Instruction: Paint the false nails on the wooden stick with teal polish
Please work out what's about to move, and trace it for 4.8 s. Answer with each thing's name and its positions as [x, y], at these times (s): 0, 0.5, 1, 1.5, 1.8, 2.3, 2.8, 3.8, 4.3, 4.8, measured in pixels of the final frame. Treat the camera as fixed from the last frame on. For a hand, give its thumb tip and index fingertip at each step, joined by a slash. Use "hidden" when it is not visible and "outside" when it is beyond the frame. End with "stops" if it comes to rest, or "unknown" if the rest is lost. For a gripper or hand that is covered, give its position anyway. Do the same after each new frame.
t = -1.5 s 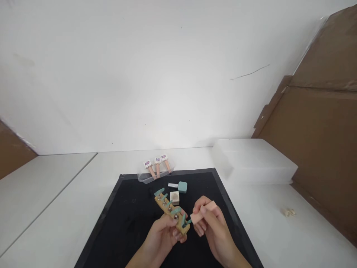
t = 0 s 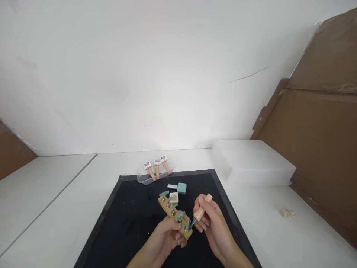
nail polish brush with pink cap: [201, 211] [200, 215] [201, 215] [202, 212] [203, 211] [205, 208] [203, 218] [203, 215] [204, 212] [204, 209]
left hand: [181, 223]/[186, 219] [182, 224]/[187, 220] [182, 225]/[187, 221] [181, 226]/[188, 221] [181, 226]/[187, 221] [182, 226]/[188, 222] [185, 229]/[188, 225] [186, 230]/[189, 225] [186, 231]/[188, 226] [183, 226]/[187, 222]
right hand: [199, 196]/[199, 211] [197, 201]/[196, 217] [196, 202]/[199, 220] [197, 202]/[201, 221] [198, 200]/[202, 219] [202, 198]/[206, 216] [198, 204]/[208, 225] [197, 204]/[205, 222] [199, 201]/[207, 218] [202, 197]/[207, 215]

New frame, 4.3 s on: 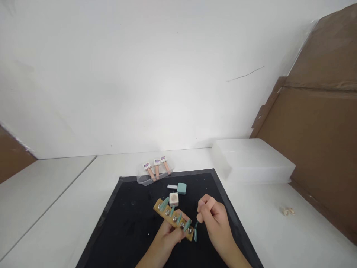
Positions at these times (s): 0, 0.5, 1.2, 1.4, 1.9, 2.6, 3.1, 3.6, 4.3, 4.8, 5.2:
left hand: [187, 232]/[189, 227] [183, 227]/[187, 222] stops
right hand: [199, 201]/[207, 218] [202, 197]/[207, 215] [198, 199]/[197, 214] [198, 199]/[197, 214] [199, 197]/[197, 211] [199, 195]/[198, 207] [200, 196]/[199, 211] [197, 200]/[195, 214] [200, 196]/[199, 211] [197, 200]/[196, 213] [200, 195]/[199, 209]

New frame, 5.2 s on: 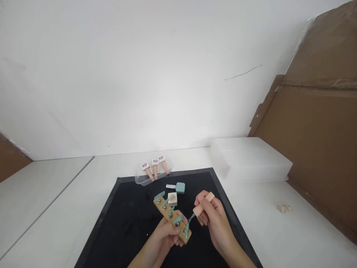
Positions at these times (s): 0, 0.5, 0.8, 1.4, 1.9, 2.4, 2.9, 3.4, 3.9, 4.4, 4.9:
left hand: [181, 228]/[185, 224] [181, 226]/[187, 223] [180, 228]/[185, 223] [178, 228]/[184, 220] [175, 225]/[181, 218] [175, 225]/[181, 219] [175, 226]/[181, 220] [177, 228]/[184, 223] stops
right hand: [199, 194]/[198, 207] [196, 196]/[195, 212] [199, 193]/[198, 206] [197, 198]/[194, 205] [195, 203]/[192, 209] [194, 207]/[192, 211] [197, 200]/[194, 207] [198, 194]/[195, 208] [200, 193]/[197, 207] [199, 193]/[196, 207] [200, 190]/[197, 204]

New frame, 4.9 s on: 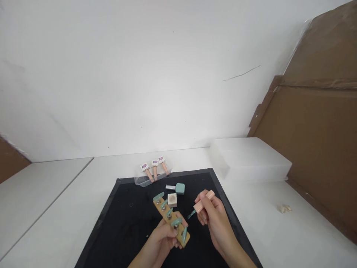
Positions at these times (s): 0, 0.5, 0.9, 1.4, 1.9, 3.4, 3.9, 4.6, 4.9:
nail polish brush with pink cap: [201, 204] [200, 208] [200, 206] [197, 207] [194, 211] [201, 208] [202, 211] [199, 213] [198, 213]
left hand: [178, 231]/[185, 226] [178, 228]/[184, 223] [179, 223]/[184, 218] [179, 226]/[185, 222] [180, 226]/[184, 220] [178, 227]/[185, 222] stops
right hand: [200, 190]/[197, 204] [198, 193]/[197, 206] [198, 194]/[196, 204] [195, 202]/[193, 207] [192, 208]/[190, 212] [198, 205]/[199, 213] [198, 202]/[198, 210] [194, 202]/[196, 211] [194, 202]/[195, 211]

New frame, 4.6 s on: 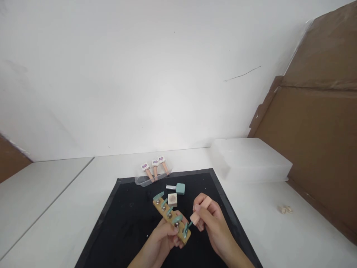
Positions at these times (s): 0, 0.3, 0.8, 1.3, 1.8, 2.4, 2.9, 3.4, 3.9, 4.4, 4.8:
nail polish brush with pink cap: [199, 214] [198, 214] [201, 215] [201, 218] [202, 225] [205, 217] [200, 206] [202, 206] [200, 215] stops
right hand: [194, 202]/[195, 211] [194, 203]/[195, 211] [196, 207]/[201, 223] [197, 214]/[200, 231] [196, 221]/[198, 232] [203, 209]/[201, 222] [202, 202]/[199, 203] [204, 202]/[206, 206] [199, 211]/[201, 218] [199, 211]/[200, 223] [200, 207]/[199, 217]

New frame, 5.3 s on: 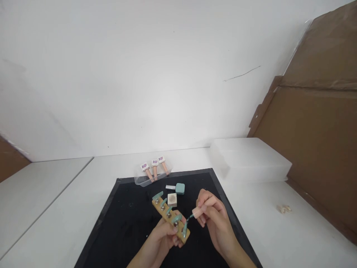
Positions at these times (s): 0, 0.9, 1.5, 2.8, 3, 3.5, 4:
nail polish brush with pink cap: [202, 208] [200, 205] [199, 204] [201, 209] [203, 213] [203, 220] [202, 222]
left hand: [178, 227]/[184, 222] [184, 234]/[188, 228] [184, 236]/[188, 227] [184, 236]/[187, 226] [185, 236]/[188, 227] [185, 235]/[188, 227] [187, 233]/[189, 228]
right hand: [201, 203]/[203, 215] [202, 199]/[202, 209] [200, 198]/[202, 210] [200, 197]/[201, 207] [199, 196]/[203, 211] [197, 204]/[210, 225] [195, 206]/[209, 228]

